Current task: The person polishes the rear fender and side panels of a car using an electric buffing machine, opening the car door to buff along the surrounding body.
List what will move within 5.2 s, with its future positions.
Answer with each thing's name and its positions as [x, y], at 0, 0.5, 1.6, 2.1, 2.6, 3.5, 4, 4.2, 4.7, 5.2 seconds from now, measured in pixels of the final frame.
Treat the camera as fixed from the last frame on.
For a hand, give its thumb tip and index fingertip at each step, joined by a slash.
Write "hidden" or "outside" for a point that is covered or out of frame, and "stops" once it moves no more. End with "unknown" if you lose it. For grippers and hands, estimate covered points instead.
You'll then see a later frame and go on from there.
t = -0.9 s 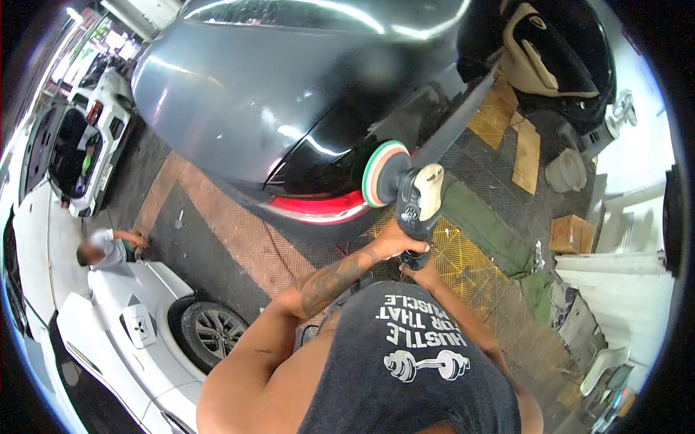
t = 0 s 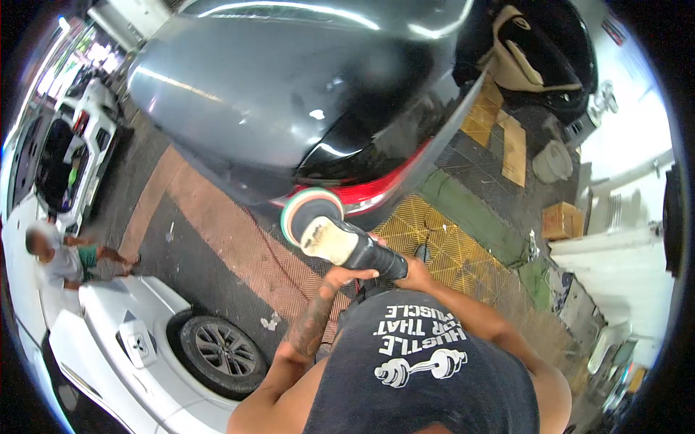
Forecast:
electric buffing machine: [339, 240] [435, 189] [454, 155] [409, 206] [329, 238] [436, 186] [442, 172] [466, 150] [434, 186] [431, 185]
left hand: [376, 277]/[377, 239] [460, 228]/[454, 207] [478, 190]/[473, 176] [431, 253]/[425, 217] [364, 282]/[370, 243] [463, 227]/[458, 212] [476, 206]/[468, 186] [489, 184]/[482, 172] [466, 217]/[460, 202] [457, 226]/[453, 206]
right hand: [391, 277]/[393, 260] [428, 264]/[427, 246] [447, 225]/[448, 221] [408, 272]/[410, 249] [385, 288]/[385, 270] [438, 260]/[438, 250] [450, 242]/[449, 227] [461, 224]/[459, 215] [434, 256]/[430, 234] [426, 261]/[423, 240]

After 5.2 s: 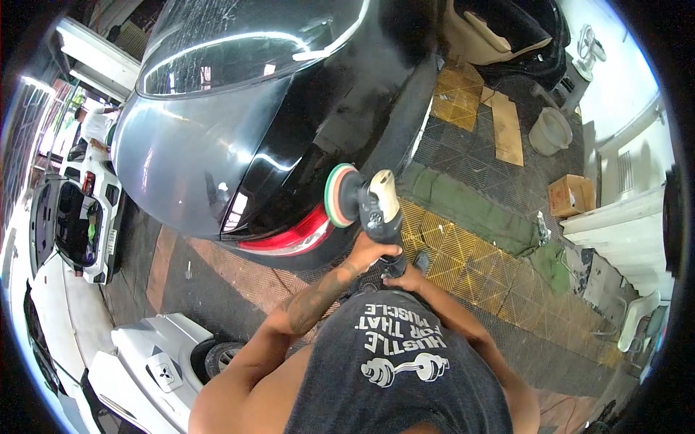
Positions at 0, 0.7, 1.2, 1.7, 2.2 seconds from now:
electric buffing machine: [375, 208] [341, 246] [280, 277] [347, 253] [389, 195]
left hand: [398, 251]/[396, 229] [356, 295]/[357, 261] [309, 316]/[306, 281] [365, 293]/[363, 266] [410, 233]/[407, 219]
right hand: [384, 284]/[383, 262] [356, 303]/[356, 282] [334, 307]/[336, 294] [359, 311]/[361, 294] [385, 268]/[387, 261]

